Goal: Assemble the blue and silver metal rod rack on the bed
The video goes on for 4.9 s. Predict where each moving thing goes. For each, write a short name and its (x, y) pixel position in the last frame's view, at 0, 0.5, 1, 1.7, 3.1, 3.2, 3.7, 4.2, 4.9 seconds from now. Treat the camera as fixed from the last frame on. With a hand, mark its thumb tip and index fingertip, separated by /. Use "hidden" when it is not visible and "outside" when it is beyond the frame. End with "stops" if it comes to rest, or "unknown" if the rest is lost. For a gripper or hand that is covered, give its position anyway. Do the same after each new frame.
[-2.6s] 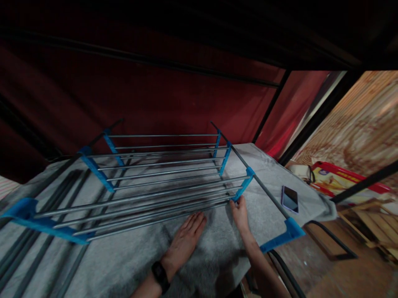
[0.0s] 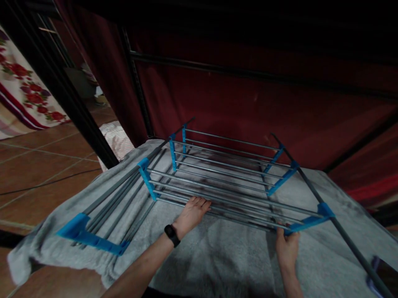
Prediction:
blue and silver metal rod rack: (218, 182) (221, 179) (224, 178) (219, 182) (219, 180) (219, 180) (219, 181) (221, 180) (225, 179)
left hand: (210, 209)/(211, 206) (209, 207)/(213, 201) (230, 205)/(238, 199) (231, 212)/(237, 202) (151, 169)/(153, 170) (151, 169)/(153, 171) (149, 172)/(153, 176) (149, 170)/(155, 174) (152, 169)/(156, 172)
right hand: (279, 224)/(286, 233) (283, 224)/(285, 223) (296, 224)/(305, 214) unknown

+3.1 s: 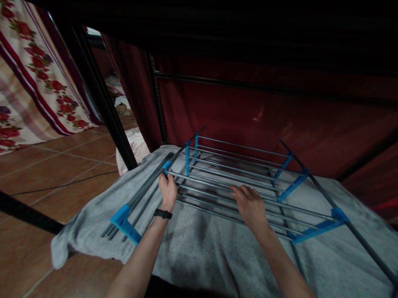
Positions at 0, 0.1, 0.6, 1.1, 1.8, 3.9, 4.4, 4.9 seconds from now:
left hand: (170, 171)/(171, 172) (170, 171)/(171, 173) (169, 174)/(172, 177) (170, 172)/(174, 176) (173, 171)/(174, 174) (180, 195)/(177, 200) (176, 197)/(173, 198) (178, 192)/(175, 192)
right hand: (234, 194)/(230, 189) (234, 194)/(230, 189) (234, 193)/(230, 189) (236, 193)/(231, 188) (262, 213)/(257, 203) (302, 239)/(299, 234) (303, 239)/(299, 241) (303, 232)/(298, 232)

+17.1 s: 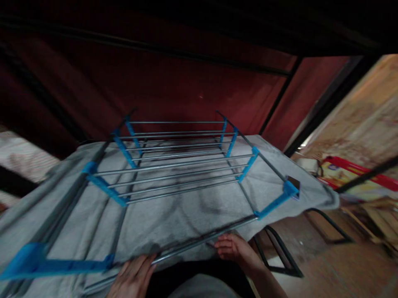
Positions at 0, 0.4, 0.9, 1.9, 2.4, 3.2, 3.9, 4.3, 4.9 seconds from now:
silver metal rod: (187, 247) (193, 243) (196, 242) (200, 238) (199, 239) (198, 239) (199, 239) stops
left hand: (152, 272)/(158, 258) (153, 266)/(162, 254) (155, 265)/(162, 253) (104, 260)/(109, 255) (105, 259)/(109, 256) (101, 281)/(107, 270) (107, 273)/(113, 257) (110, 273)/(113, 262) (110, 272)/(116, 259)
right hand: (226, 235)/(220, 241) (215, 234)/(211, 235) (199, 250)/(187, 246) (208, 245)/(187, 244) (207, 245)/(183, 243) (210, 244)/(185, 242) (209, 243)/(187, 241) (208, 243)/(187, 241) (205, 242)/(188, 242)

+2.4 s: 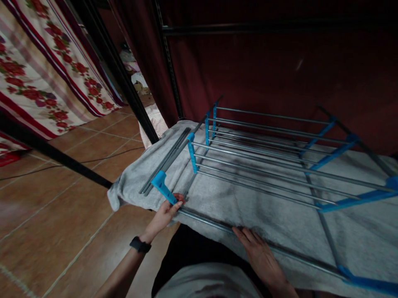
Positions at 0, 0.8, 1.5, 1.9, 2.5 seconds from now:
left hand: (183, 202)/(183, 201) (179, 214)/(182, 209) (180, 211)/(184, 202) stops

